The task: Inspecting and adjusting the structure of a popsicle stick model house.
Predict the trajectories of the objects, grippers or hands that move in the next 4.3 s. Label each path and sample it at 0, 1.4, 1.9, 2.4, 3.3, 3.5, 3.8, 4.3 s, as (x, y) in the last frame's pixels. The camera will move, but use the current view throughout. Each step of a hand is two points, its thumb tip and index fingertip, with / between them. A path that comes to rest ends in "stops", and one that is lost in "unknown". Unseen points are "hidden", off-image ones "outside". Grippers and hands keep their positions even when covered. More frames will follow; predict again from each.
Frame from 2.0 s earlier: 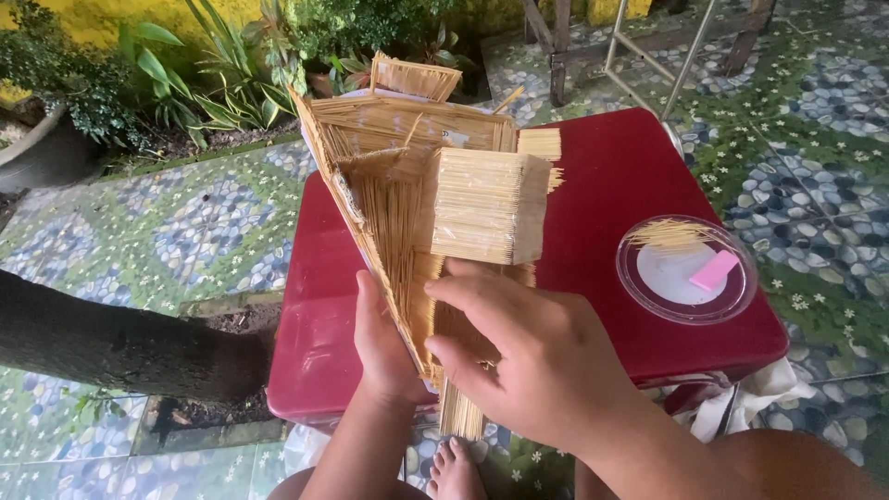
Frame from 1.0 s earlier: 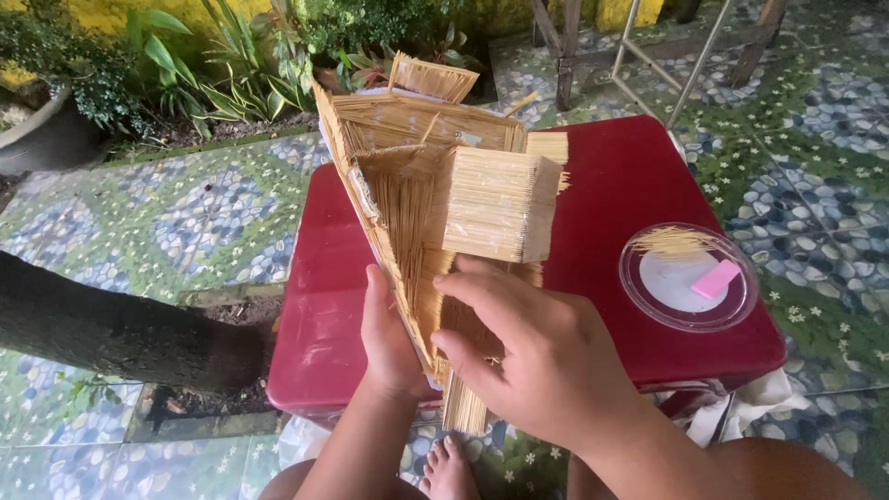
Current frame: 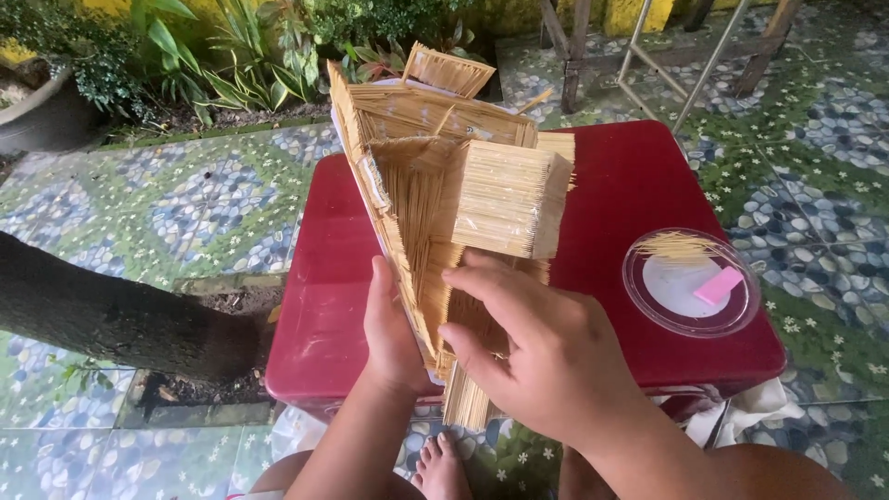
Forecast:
small stick wall panel: (435, 300) (436, 298) (440, 293) (445, 291) (474, 295) (473, 295) (476, 296) (505, 271)
left hand: (376, 256)/(454, 230) (377, 257)/(455, 233) (378, 257)/(457, 233) (376, 261)/(453, 235) (395, 272)/(461, 244) (391, 268)/(457, 242) (383, 264)/(442, 232) (379, 265)/(445, 238)
right hand: (451, 328)/(455, 279) (451, 327)/(454, 276) (460, 310)/(460, 280) (465, 301)/(471, 294) (482, 283)/(488, 323) (476, 294)/(508, 339) (487, 294)/(533, 342) (519, 274)/(542, 316)

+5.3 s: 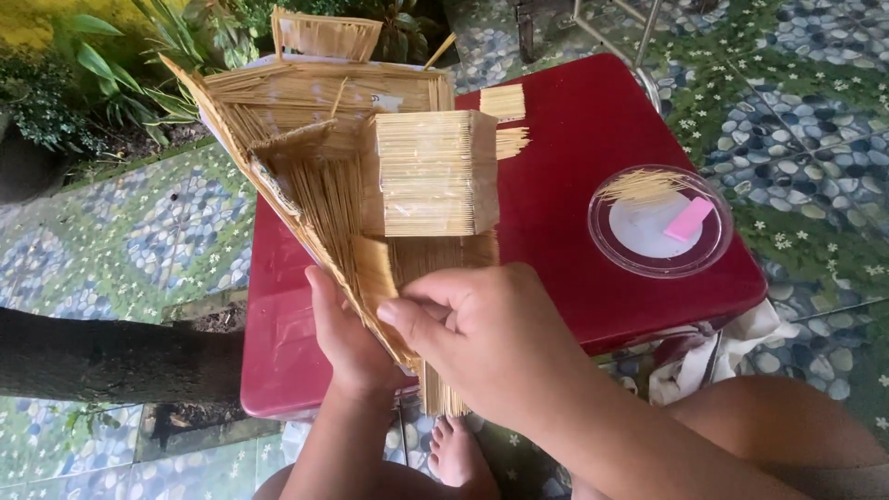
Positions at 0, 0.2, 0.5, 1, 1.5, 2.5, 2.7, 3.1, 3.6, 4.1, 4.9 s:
left hand: (307, 268)/(388, 231) (310, 270)/(390, 239) (308, 268)/(389, 225) (308, 267)/(386, 218) (311, 265)/(392, 217) (307, 262)/(378, 216) (307, 262)/(381, 216) (308, 263)/(379, 213) (309, 262)/(386, 217) (312, 266)/(404, 237) (305, 263)/(373, 217)
right hand: (384, 315)/(416, 353) (384, 321)/(444, 362) (385, 318)/(443, 357) (403, 308)/(437, 350) (394, 315)/(440, 353) (384, 318)/(407, 327) (383, 318)/(407, 326) (387, 310)/(383, 283) (385, 310)/(410, 323) (392, 304)/(387, 276) (400, 305)/(394, 262)

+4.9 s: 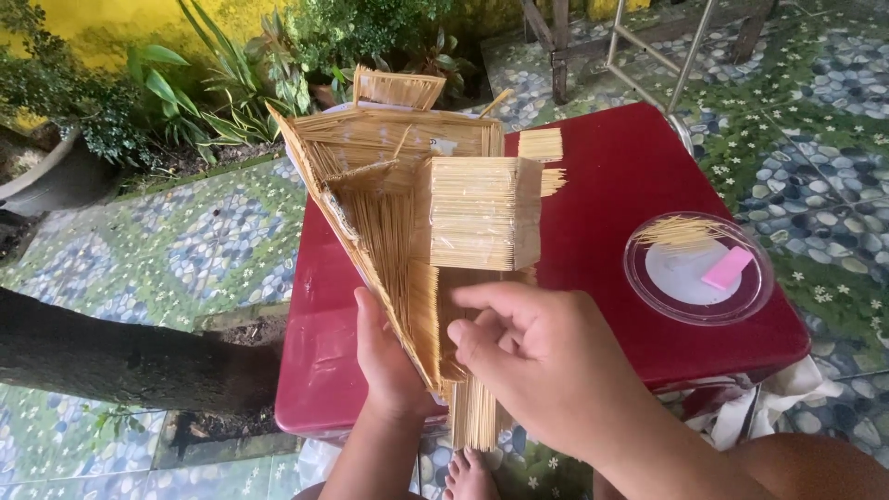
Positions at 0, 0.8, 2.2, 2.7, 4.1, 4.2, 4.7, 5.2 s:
wooden stick model house: (421, 239) (418, 238) (417, 238) (419, 239) (411, 239) (405, 240) (411, 248) (393, 253)
small stick wall panel: (425, 317) (420, 313) (419, 313) (422, 315) (401, 303) (396, 302) (388, 278) (369, 268)
left hand: (359, 287)/(422, 247) (356, 286)/(417, 242) (355, 286)/(427, 246) (356, 285)/(421, 244) (337, 285)/(392, 250) (334, 287)/(390, 252) (342, 284)/(384, 264) (341, 286)/(406, 249)
right hand: (453, 334)/(447, 292) (440, 357)/(437, 292) (442, 357)/(437, 288) (459, 341)/(444, 283) (717, 202)/(661, 180) (694, 191)/(654, 180) (613, 223)/(583, 211) (600, 229)/(574, 219)

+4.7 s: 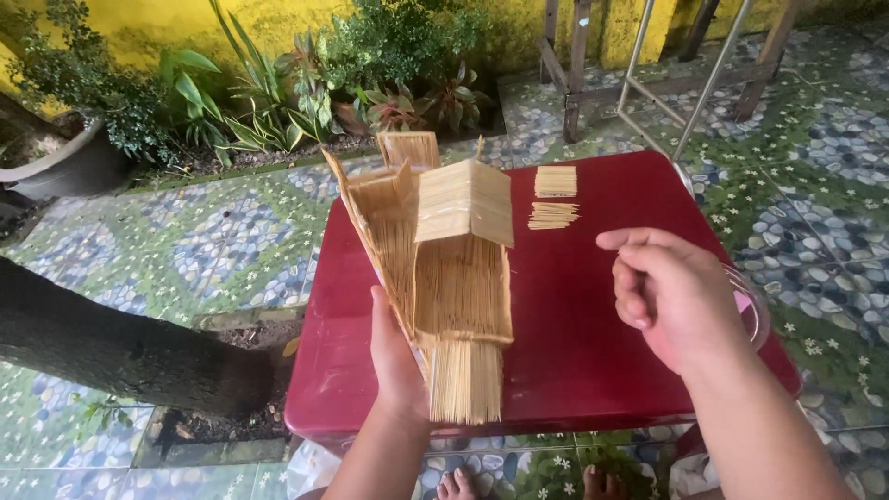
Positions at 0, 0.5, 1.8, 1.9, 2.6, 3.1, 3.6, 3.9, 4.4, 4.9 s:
wooden stick model house: (438, 264) (418, 267) (414, 263) (413, 262) (415, 264) (421, 264) (425, 264) (425, 261) (428, 261) (465, 264)
small stick wall panel: (414, 289) (394, 279) (389, 279) (389, 284) (392, 310) (402, 313) (413, 315) (410, 312) (435, 318) (466, 316)
left hand: (374, 290)/(409, 276) (367, 293)/(429, 265) (354, 279)/(402, 262) (353, 277)/(394, 260) (358, 308)/(346, 256) (358, 298)/(360, 282) (362, 296)/(413, 267) (361, 296)/(385, 286) (392, 313)/(458, 281) (425, 319)/(486, 295)
right hand: (626, 257)/(600, 244) (614, 262)/(590, 251) (612, 262)/(588, 252) (612, 263)/(588, 253) (610, 265)/(586, 256) (609, 265)/(584, 258) (599, 265)/(578, 260) (600, 265)/(577, 259) (480, 356)/(484, 360) (480, 333)/(505, 357)

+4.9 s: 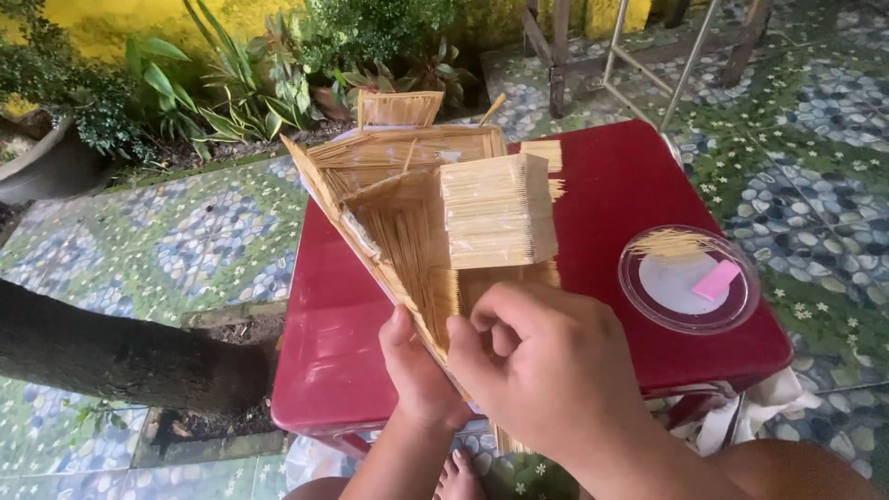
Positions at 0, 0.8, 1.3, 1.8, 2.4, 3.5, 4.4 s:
wooden stick model house: (442, 247) (447, 250) (439, 252) (439, 256) (439, 260) (422, 262) (423, 261)
small stick wall panel: (443, 303) (452, 302) (442, 312) (414, 280) (413, 281) (399, 278) (400, 280)
left hand: (402, 308)/(466, 279) (403, 307)/(457, 274) (398, 298)/(457, 268) (389, 283)/(433, 271) (377, 295)/(398, 284) (363, 290)/(405, 265) (365, 290)/(406, 264)
right hand: (459, 320)/(486, 344) (467, 314)/(503, 355) (476, 311)/(498, 339) (648, 222)/(629, 231) (607, 235)/(592, 241) (603, 240)/(587, 246) (602, 241)/(588, 247)

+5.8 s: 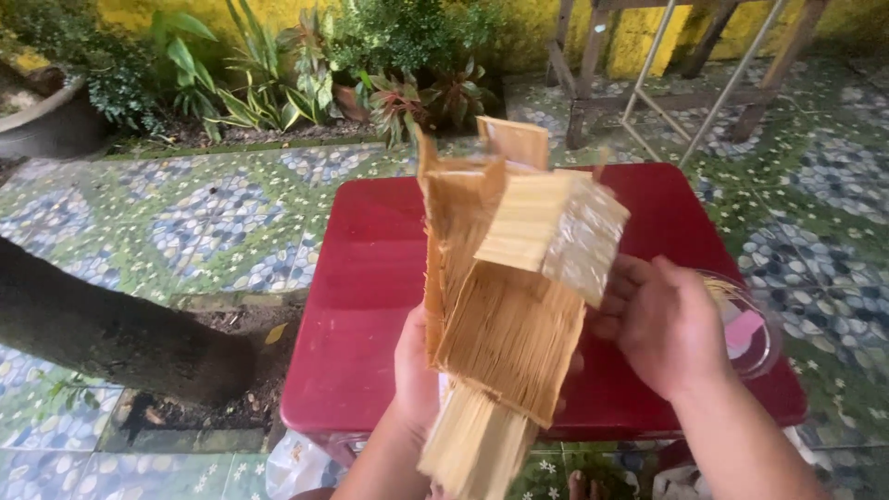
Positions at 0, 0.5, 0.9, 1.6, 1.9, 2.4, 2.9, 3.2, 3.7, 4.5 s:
wooden stick model house: (507, 285) (546, 295) (538, 255) (539, 268) (539, 266) (541, 269) (541, 263) (542, 270) (492, 294) (459, 308)
small stick wall panel: (456, 308) (497, 292) (480, 226) (482, 257) (480, 255) (482, 258) (487, 243) (492, 246) (437, 228) hidden
left hand: (449, 297)/(481, 308) (423, 271)/(531, 300) (391, 288)/(428, 250) (395, 294)/(419, 264) (397, 290)/(427, 262) (396, 290)/(427, 261) (396, 288)/(427, 261) (385, 294)/(417, 271) (346, 278)/(400, 253) (367, 267)/(423, 282)
right hand: (651, 263)/(600, 257) (687, 251)/(621, 232) (653, 268)/(623, 238) (673, 272)/(643, 248) (693, 248)/(652, 241) (685, 233)/(620, 230) (696, 244)/(641, 238) (693, 247)/(634, 246) (639, 269)/(561, 283) (560, 325)/(520, 314)

